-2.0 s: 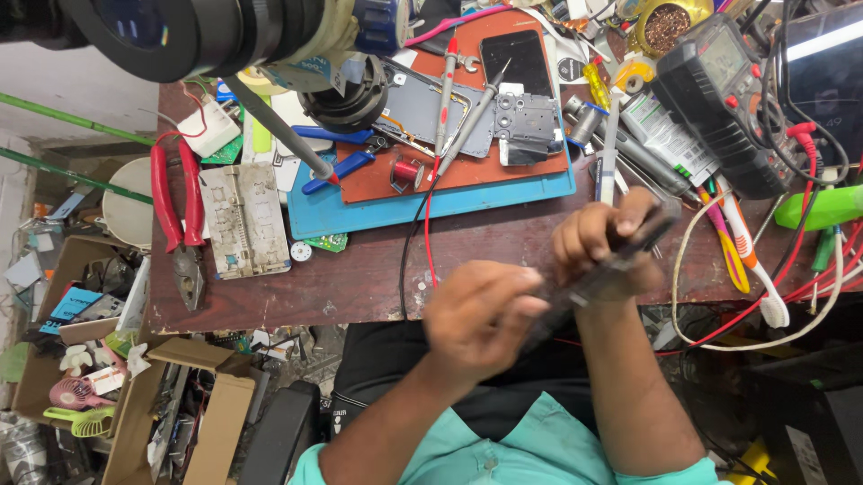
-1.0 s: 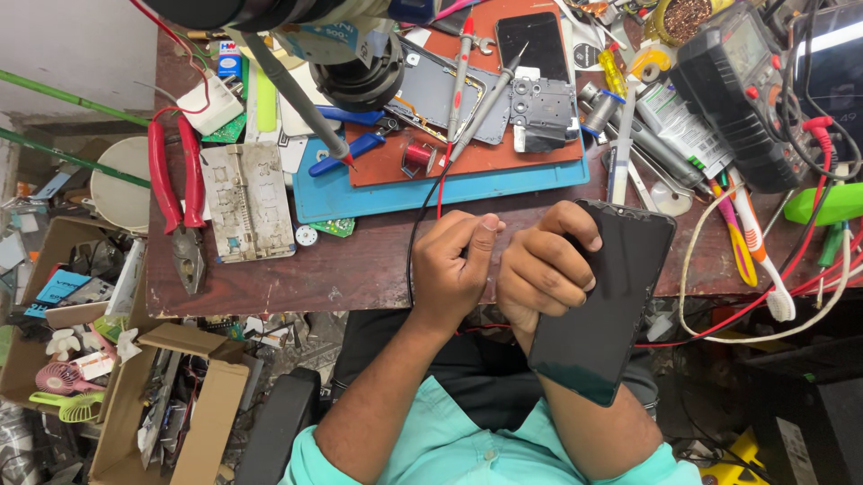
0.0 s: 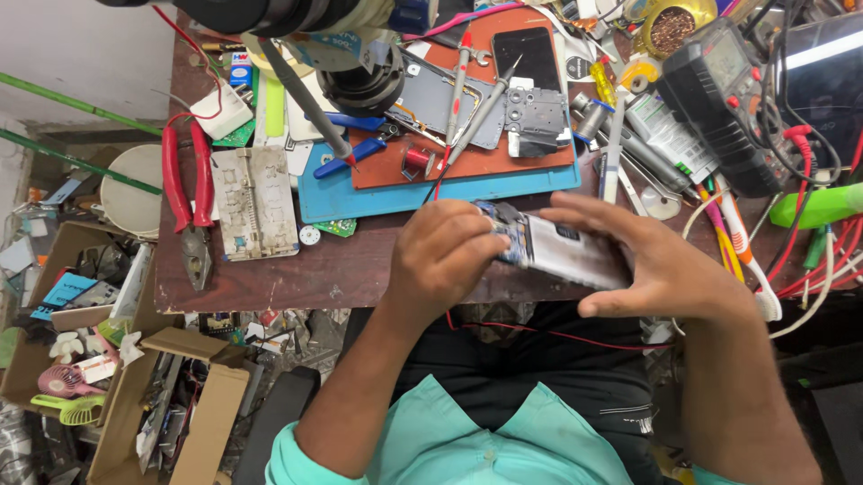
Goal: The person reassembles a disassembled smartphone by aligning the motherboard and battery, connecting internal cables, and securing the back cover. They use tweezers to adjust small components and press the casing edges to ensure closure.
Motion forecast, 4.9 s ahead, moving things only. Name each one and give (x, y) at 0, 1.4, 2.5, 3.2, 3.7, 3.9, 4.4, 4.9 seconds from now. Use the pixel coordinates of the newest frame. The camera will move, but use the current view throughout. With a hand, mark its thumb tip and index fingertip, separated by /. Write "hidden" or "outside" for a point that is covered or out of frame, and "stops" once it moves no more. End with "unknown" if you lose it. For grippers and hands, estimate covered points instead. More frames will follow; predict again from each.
opened black smartphone: (553, 247) (544, 236) (557, 245) (564, 252) stops
left hand: (502, 251)/(498, 240) (523, 205)/(531, 194) (531, 215)/(545, 206) (546, 232)/(555, 220) (543, 229)/(559, 218) (549, 229)/(569, 214) (549, 234)/(561, 223) (548, 236)/(562, 221)
right hand: (579, 305)/(559, 202) (559, 231)/(530, 212) (572, 244)/(553, 223) (580, 257)/(564, 237) stops

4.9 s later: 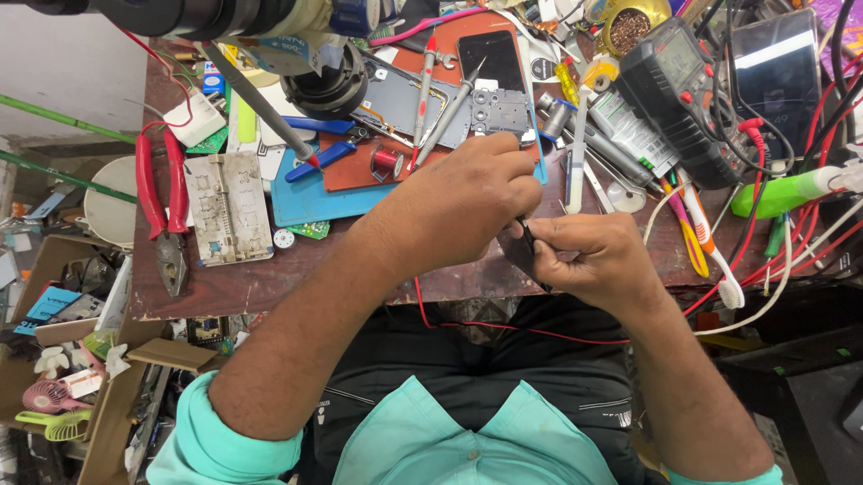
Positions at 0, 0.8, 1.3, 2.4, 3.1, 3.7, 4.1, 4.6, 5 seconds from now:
opened black smartphone: (522, 244) (523, 244) (521, 243) (523, 252) (516, 209) (496, 226) (505, 220) (500, 195) (493, 197)
long metal tweezers: (597, 187) (597, 187) (597, 187) (597, 187) (695, 189) (640, 204) (657, 174) (616, 149) (600, 161)
left hand: (500, 226)/(510, 211) (505, 228)/(511, 211) (509, 228)/(510, 211) (511, 231)/(513, 218) (493, 198)/(487, 174) (451, 244)/(446, 237) (468, 236)/(456, 213) (484, 201)/(463, 184) (480, 202)/(459, 185)
right hand: (538, 247)/(524, 228) (540, 245)/(524, 226) (538, 244)/(522, 223) (620, 216)/(635, 199) (715, 220)/(702, 200) (579, 221)/(607, 200) (582, 206)/(621, 180) (556, 170)/(566, 162) (542, 182)/(555, 177)

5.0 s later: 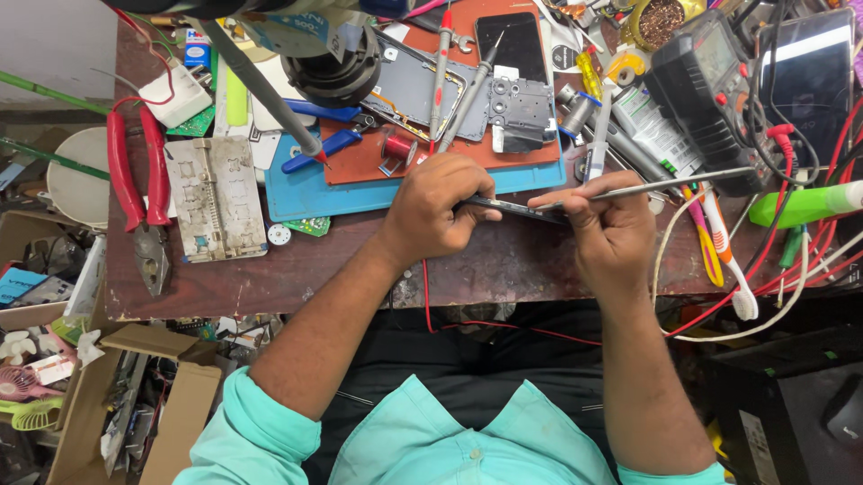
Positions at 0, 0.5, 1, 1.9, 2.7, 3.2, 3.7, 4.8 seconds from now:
right hand: (571, 198)/(584, 192) (564, 200)/(578, 193) (557, 189)/(571, 190) stops

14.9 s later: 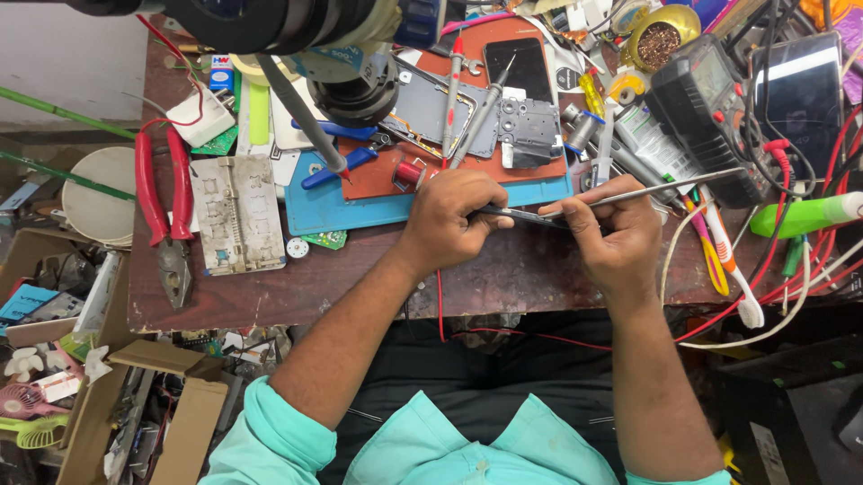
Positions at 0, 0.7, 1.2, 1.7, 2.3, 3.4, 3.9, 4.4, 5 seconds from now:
opened black smartphone: (526, 216) (528, 225) (533, 225) (539, 230) (543, 228) (546, 225) (550, 224) (550, 225) (554, 216)
long metal tweezers: (646, 190) (643, 129) (645, 112) stops
left hand: (513, 222)/(493, 205) (493, 225)/(481, 208) (501, 227)/(487, 211) (506, 229)/(492, 212) (514, 229)/(497, 211) (518, 228)/(501, 209) (521, 229)/(504, 207) (521, 226)/(504, 207) (529, 207)/(517, 191)
right hand: (569, 201)/(585, 200) (623, 132)/(638, 133) outside (627, 414)/(619, 341) (611, 342)/(602, 327) (622, 246)/(617, 238) (622, 246)/(615, 230) (619, 244)/(611, 233) (633, 203)/(626, 194)

